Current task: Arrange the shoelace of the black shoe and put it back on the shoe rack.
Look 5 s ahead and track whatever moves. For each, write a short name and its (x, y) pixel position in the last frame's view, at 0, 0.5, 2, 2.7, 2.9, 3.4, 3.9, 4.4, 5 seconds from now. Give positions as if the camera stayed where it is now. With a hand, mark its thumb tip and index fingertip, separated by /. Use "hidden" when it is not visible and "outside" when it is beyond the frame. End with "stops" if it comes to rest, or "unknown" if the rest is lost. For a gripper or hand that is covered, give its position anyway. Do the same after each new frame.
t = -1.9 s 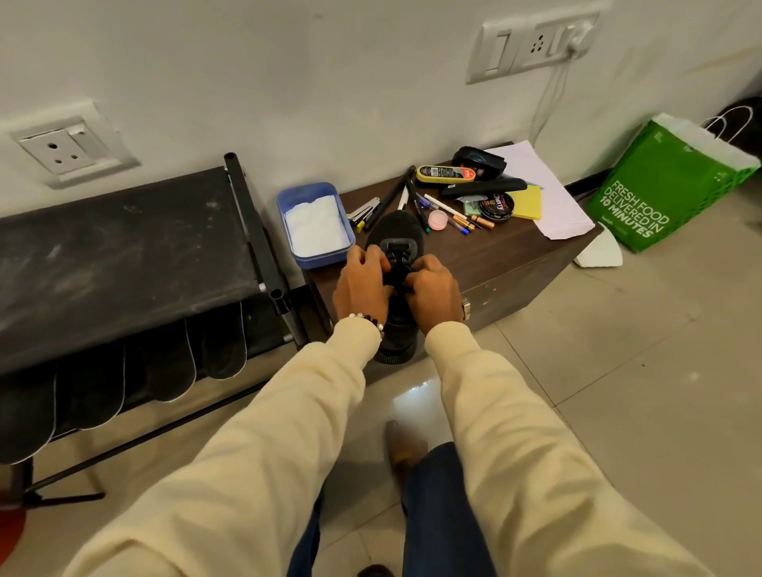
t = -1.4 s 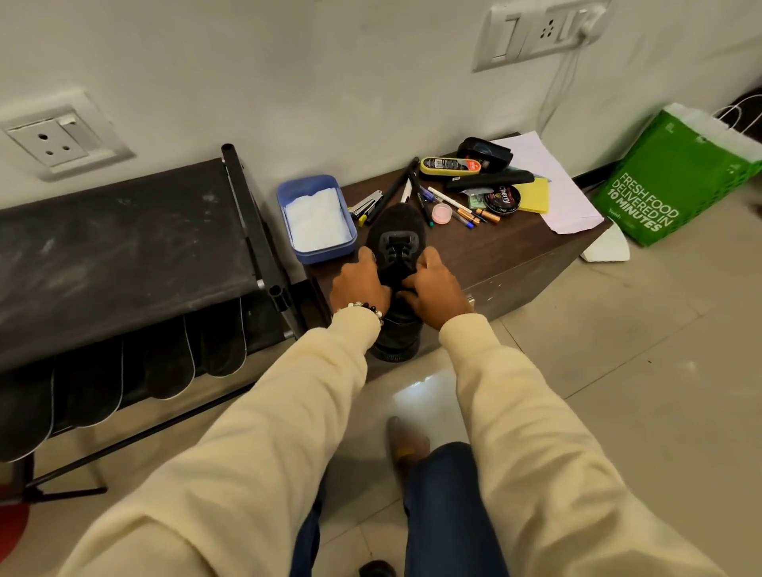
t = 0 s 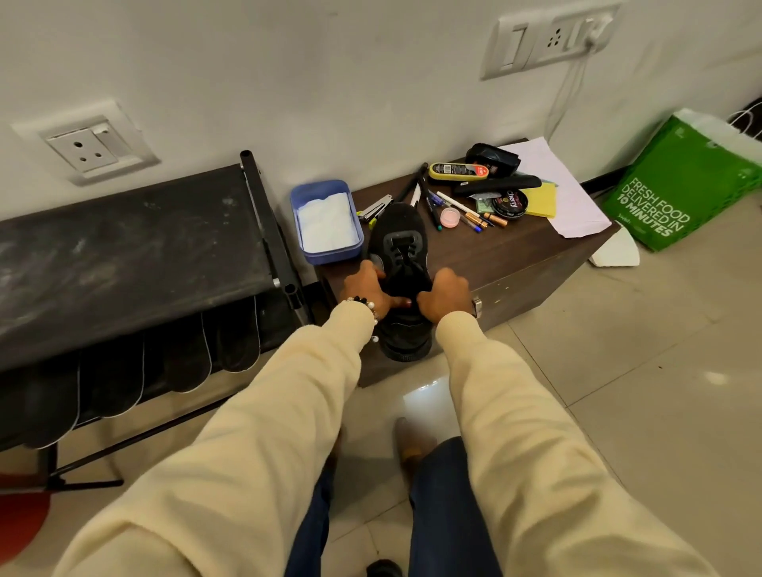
black sneaker with grey trim: (402, 278) (472, 289) (461, 434) stops
black sneaker with grey trim: hidden (504, 481) (504, 481) (534, 476) (554, 444) (512, 328) (410, 296) (401, 291) (402, 291)
left hand: (410, 301)/(380, 276) (504, 329)/(467, 302) (498, 473)/(494, 477) (518, 482)/(522, 469) (548, 459)/(540, 436) (504, 358)/(493, 332) (396, 309)/(387, 290) (375, 261)/(382, 258) (393, 262)/(397, 259)
right hand: (422, 294)/(436, 286) (508, 332)/(527, 323) (544, 507)/(551, 502) (550, 511)/(555, 515) (577, 483)/(577, 483) (542, 375)/(546, 366) (430, 319)/(439, 314) (445, 257)/(440, 267) (414, 264)/(409, 258)

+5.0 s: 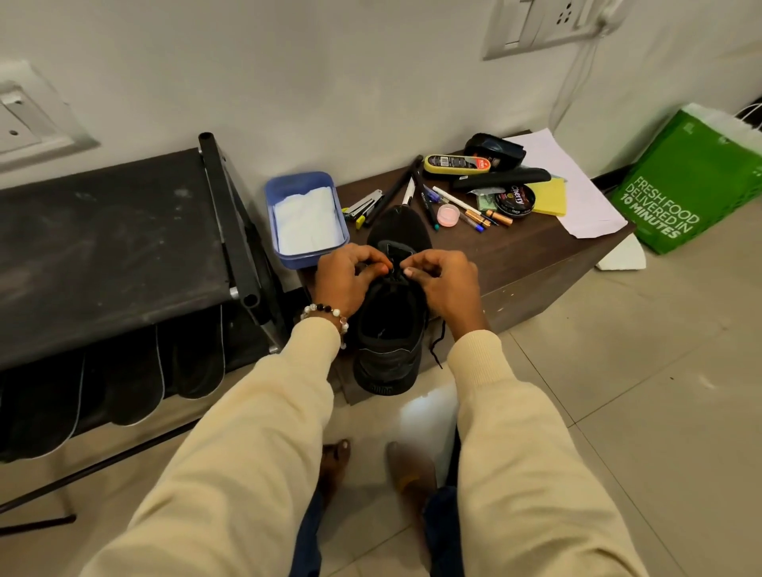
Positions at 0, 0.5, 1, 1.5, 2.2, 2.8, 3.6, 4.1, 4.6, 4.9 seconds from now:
left hand: (382, 266)/(388, 262) (376, 262)/(382, 266) (382, 269)/(387, 264) (371, 263)/(379, 266) (368, 265)/(381, 264) (378, 264)/(387, 261) (366, 260)/(377, 264) stops

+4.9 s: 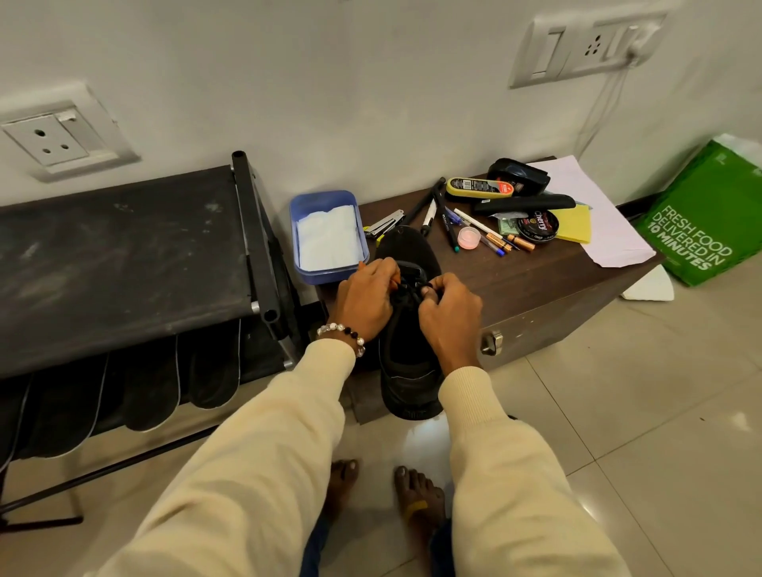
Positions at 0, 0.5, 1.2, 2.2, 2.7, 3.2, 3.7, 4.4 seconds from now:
left hand: (384, 280)/(394, 280) (408, 277)/(386, 292) (397, 278)/(384, 292) (394, 273)/(389, 291) (392, 291)/(396, 287) (402, 287)/(408, 284) (385, 276)/(390, 280) (390, 281)/(391, 277)
right hand: (428, 288)/(427, 284) (432, 287)/(429, 282) (434, 288)/(431, 284) (435, 286)/(432, 281) (434, 291)/(420, 287) (422, 296)/(413, 288) (443, 290)/(432, 288) (440, 288)/(441, 277)

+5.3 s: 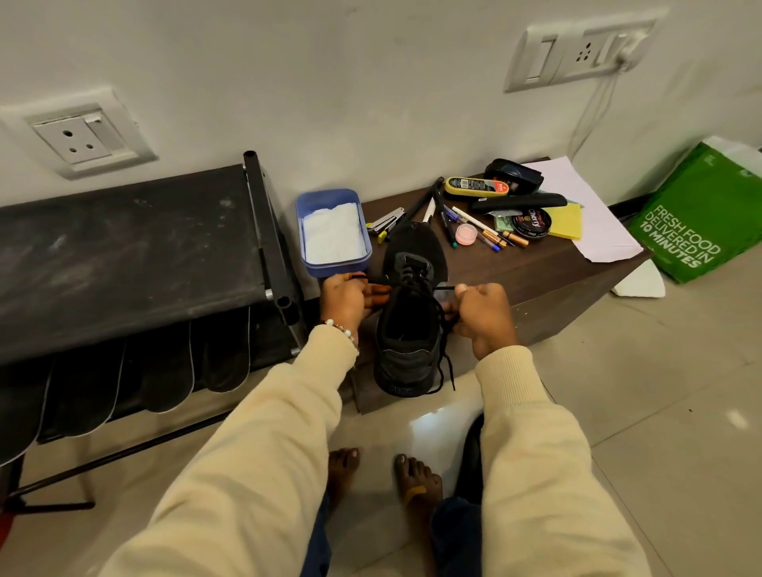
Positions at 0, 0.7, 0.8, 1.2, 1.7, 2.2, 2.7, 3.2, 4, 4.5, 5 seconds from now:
black sneaker with grey trim: (412, 309) (411, 309) (412, 307) (414, 310) (417, 327) (420, 336) (419, 332) (417, 327) (414, 318) (415, 312) (417, 311)
left hand: (360, 282)/(370, 275) (343, 274)/(356, 278) (344, 268)/(358, 275) (368, 217)/(391, 207) outside/(459, 12) outside outside outside outside (376, 144)/(390, 149) (444, 178)/(452, 174)
right hand: (458, 287)/(443, 298) (443, 283)/(439, 288) (444, 283)/(442, 290) (458, 245)/(454, 247) outside outside outside outside (418, 115)/(407, 109) (432, 107)/(434, 114) (500, 137)/(491, 148)

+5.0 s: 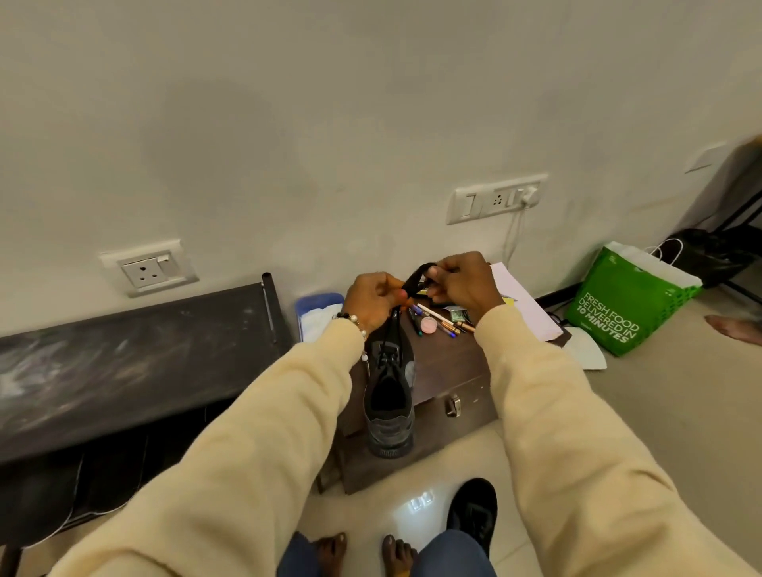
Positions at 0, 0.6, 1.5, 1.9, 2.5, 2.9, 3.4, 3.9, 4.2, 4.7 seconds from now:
left hand: (402, 297)/(406, 295) (379, 298)/(387, 293) (404, 349)/(401, 343) (389, 345)/(388, 348) (377, 382)/(370, 369) (386, 383)/(383, 376) (373, 382)/(367, 369) (370, 385)/(363, 366) (378, 396)/(367, 366) (378, 378)/(373, 375)
right hand: (433, 273)/(429, 279) (393, 322)/(385, 325) (391, 322)/(387, 324) (404, 344)/(398, 343) (396, 375)/(392, 368) (392, 377)/(396, 375) (392, 368)/(396, 363) (385, 385)/(386, 381) (387, 374)/(390, 374) (388, 386)/(388, 381)

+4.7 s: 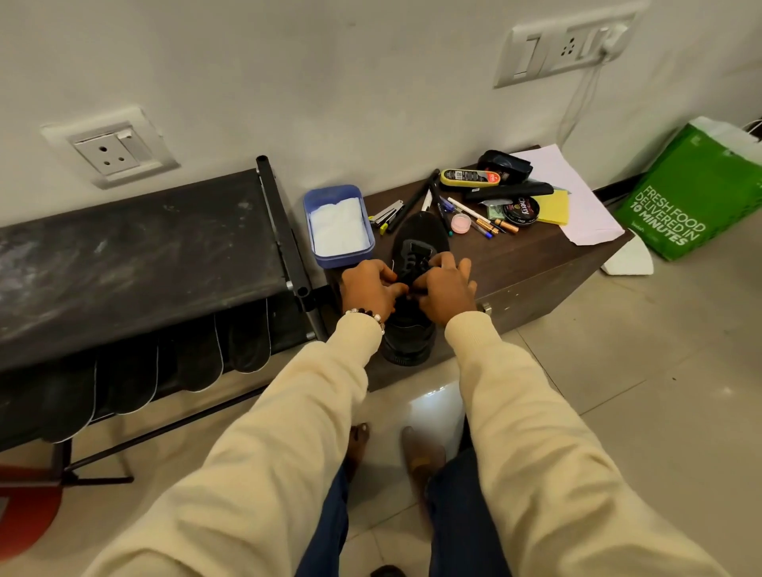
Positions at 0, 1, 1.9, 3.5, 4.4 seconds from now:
black sneaker with grey trim: (413, 287) (412, 286) (412, 287) (565, 434) (551, 464)
left hand: (402, 285)/(395, 282) (412, 286)/(387, 275) (392, 296)/(373, 290) (537, 447)/(530, 448) (537, 444)/(544, 449)
right hand: (412, 294)/(413, 288) (417, 287)/(434, 287) (423, 292)/(438, 282) (569, 478)/(580, 458) (553, 470)/(548, 456)

